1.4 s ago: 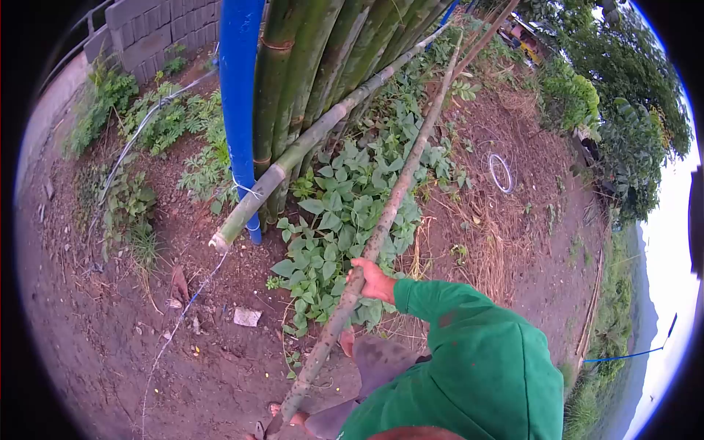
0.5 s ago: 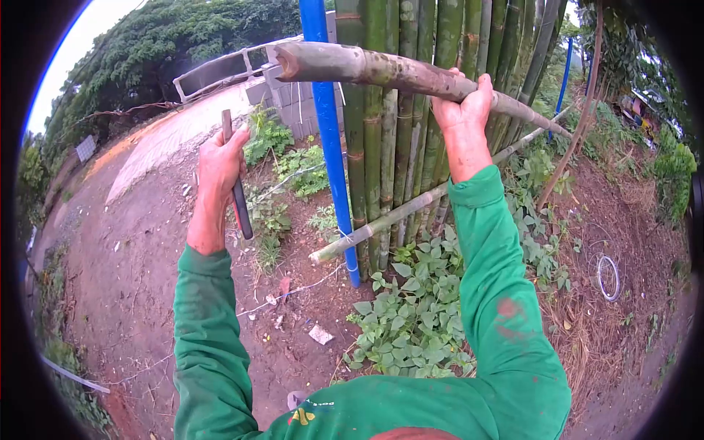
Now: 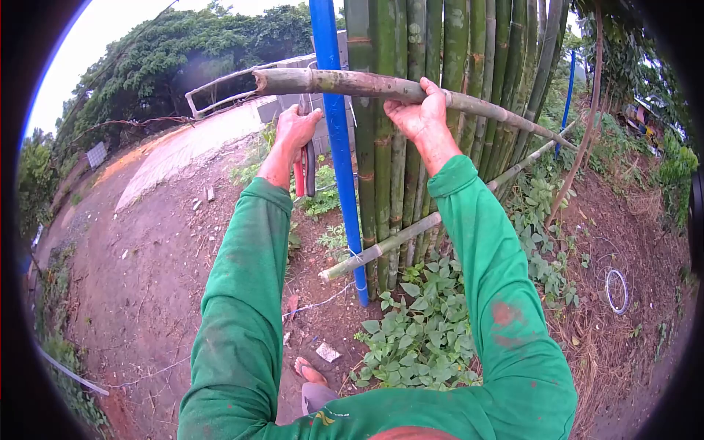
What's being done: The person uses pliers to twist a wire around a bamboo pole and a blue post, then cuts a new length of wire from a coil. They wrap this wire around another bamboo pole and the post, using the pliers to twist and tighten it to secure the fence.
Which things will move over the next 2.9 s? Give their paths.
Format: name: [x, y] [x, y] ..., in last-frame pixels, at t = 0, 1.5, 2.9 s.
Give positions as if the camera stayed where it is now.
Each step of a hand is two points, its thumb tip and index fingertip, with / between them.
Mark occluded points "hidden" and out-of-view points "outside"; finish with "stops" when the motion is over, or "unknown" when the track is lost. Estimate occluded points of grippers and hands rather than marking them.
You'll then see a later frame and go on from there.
long grey-green bamboo pole: [451, 100] [438, 94] [431, 84]
red and black pliers: [305, 154] [306, 85] [325, 77]
short silver tie wire: [310, 88] [366, 103] hidden
left hand: [315, 114]/[310, 115] [327, 69]/[320, 65] [334, 52]/[324, 48]
right hand: [423, 79]/[406, 81] [382, 73]/[367, 86] [343, 80]/[344, 77]

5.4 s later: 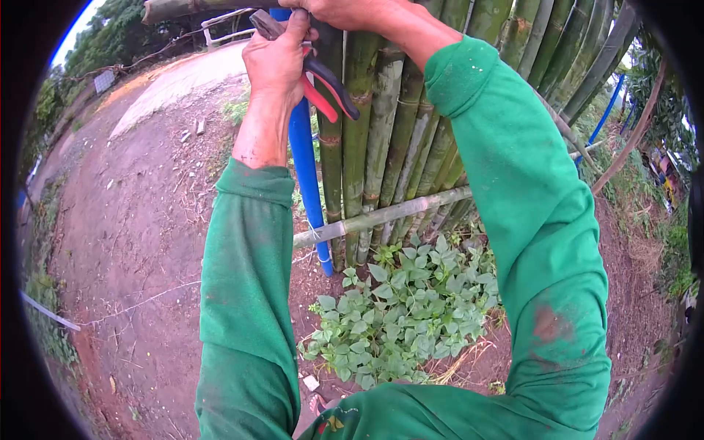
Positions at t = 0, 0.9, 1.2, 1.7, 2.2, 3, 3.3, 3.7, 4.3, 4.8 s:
red and black pliers: hidden [297, 55] [287, 53] [280, 49] [319, 334] [159, 163] [234, 15] outside [284, 49] [286, 53]

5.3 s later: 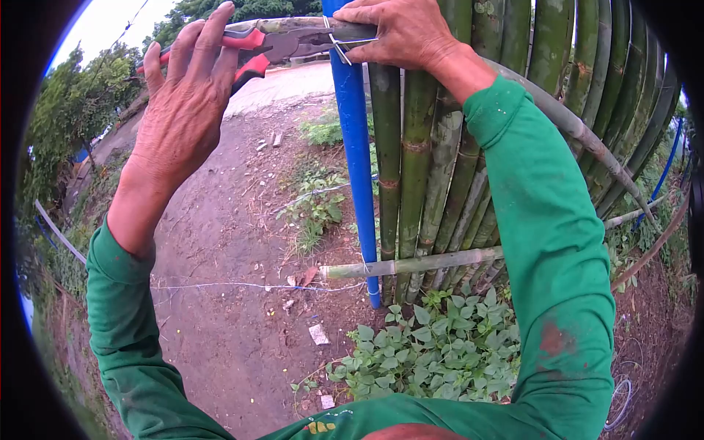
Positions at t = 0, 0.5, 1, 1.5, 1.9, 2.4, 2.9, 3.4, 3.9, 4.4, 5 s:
long grey-green bamboo pole: [508, 79] [508, 77] [508, 76] [506, 75] [506, 75] [503, 73] [508, 78] [502, 76] [496, 79] [521, 97] [521, 97]
red and black pliers: [244, 52] [252, 40] [256, 40] [268, 31] [282, 35] [286, 78] [306, 99] [282, 98] [296, 95] [294, 102] [292, 58]
short silver tie wire: [334, 41] [337, 43] [336, 41] [340, 45] [342, 44] [331, 32] [323, 28] [327, 36] [342, 38] [349, 33] [358, 32]
left hand: [193, 91]/[234, 38] [186, 70]/[244, 20] [190, 65]/[251, 17] [251, 45]/[248, 13] [257, 47]/[262, 10] [262, 129]/[266, 112] [316, 153]/[320, 129] [280, 150]/[277, 128] [290, 130]/[295, 129] [311, 109]/[312, 115] [253, 63]/[268, 18]
right hand: [354, 55]/[344, 17] [360, 55]/[350, 15] [360, 54]/[356, 15] [361, 54]/[355, 11] [359, 53]/[355, 10] [361, 48]/[357, 5] [353, 52]/[333, 17] [354, 53]/[335, 19] [355, 53]/[343, 18] [350, 53]/[292, 37] [301, 21]/[291, 27]

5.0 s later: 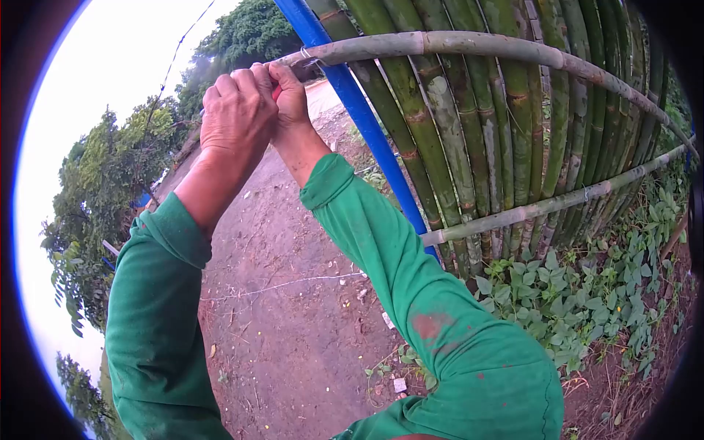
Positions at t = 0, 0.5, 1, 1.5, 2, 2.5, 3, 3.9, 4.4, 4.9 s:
red and black pliers: [277, 88] [285, 96] [303, 100] [299, 111] [284, 108] [263, 84] [278, 108] [296, 110] [286, 112] [259, 86]
left hand: [256, 99]/[253, 72] [275, 130]/[265, 110] [311, 144]/[308, 142] [301, 155]/[317, 131] [296, 130]/[263, 119] [242, 112]/[233, 119] [273, 125]/[279, 141] [302, 155]/[298, 165] [290, 152]/[296, 145] [232, 114]/[234, 72]
right hand: [274, 65]/[270, 71] [287, 67]/[277, 78] [284, 92]/[289, 97] [276, 103]/[285, 105] [278, 73]/[277, 84] [277, 55]/[261, 70] [284, 69]/[277, 86] [297, 82]/[287, 95] [278, 97]/[281, 93] [265, 60]/[262, 63]

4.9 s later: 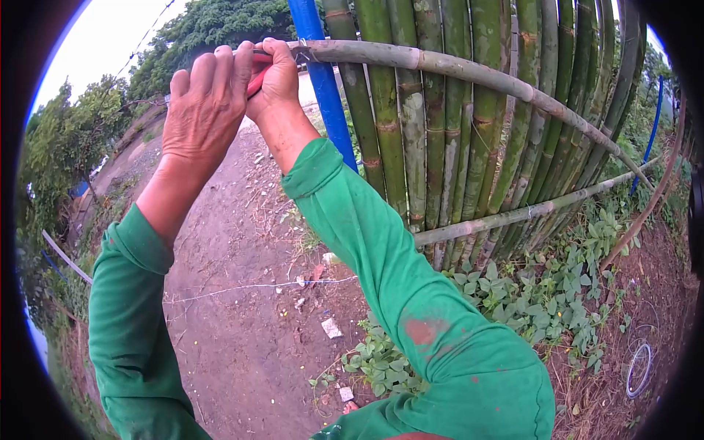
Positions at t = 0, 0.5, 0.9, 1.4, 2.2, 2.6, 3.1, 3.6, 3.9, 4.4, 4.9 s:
red and black pliers: [257, 66] [247, 27] [243, 46] [247, 51] [263, 65] [243, 61] [347, 373] [388, 395] [389, 406] outside [565, 415]
left hand: [222, 90]/[242, 41] [216, 48]/[214, 40] [199, 76]/[213, 62] [210, 64]/[220, 51] [240, 101]/[242, 87] [231, 106]/[233, 90] [351, 377]/[351, 374] [384, 404]/[384, 404] [387, 415]/[389, 412] outside [561, 424]/[561, 423]
right hand: [269, 40]/[264, 43] [334, 78]/[346, 35] [392, 64]/[395, 46] [395, 64]/[395, 46] [393, 67]/[396, 47] [392, 65]/[394, 47] [407, 191]/[402, 159] [523, 379]/[526, 379] outside outside unknown

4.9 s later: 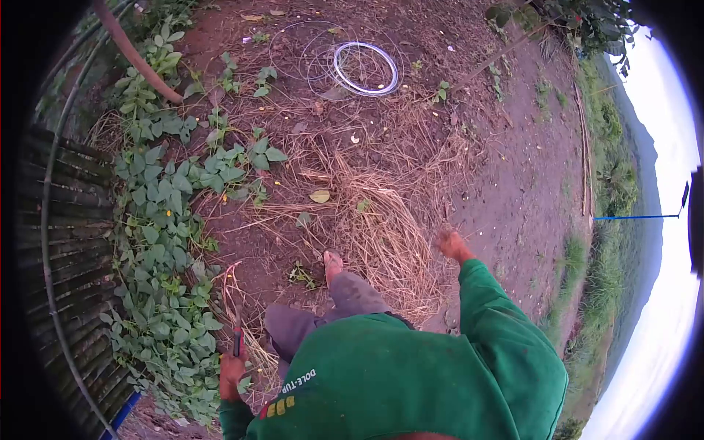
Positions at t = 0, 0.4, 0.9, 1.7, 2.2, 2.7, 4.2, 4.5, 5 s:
red and black pliers: [238, 343] [212, 161] [295, 66] [353, 131] [367, 72] [393, 23] [406, 7] stops
long strand of silver wire: hidden hidden hidden [403, 72] [403, 54] outside outside outside outside
left hand: [247, 357]/[248, 352] [226, 166]/[230, 164] [301, 69]/[300, 76] [356, 130]/[357, 136] [373, 71]/[373, 76] [398, 24]/[398, 27] [409, 7]/[408, 14] stops
right hand: [434, 242]/[436, 238] [447, 238]/[447, 233] [485, 174]/[484, 175] [405, 76]/[408, 81] [404, 54]/[402, 57] outside outside outside outside

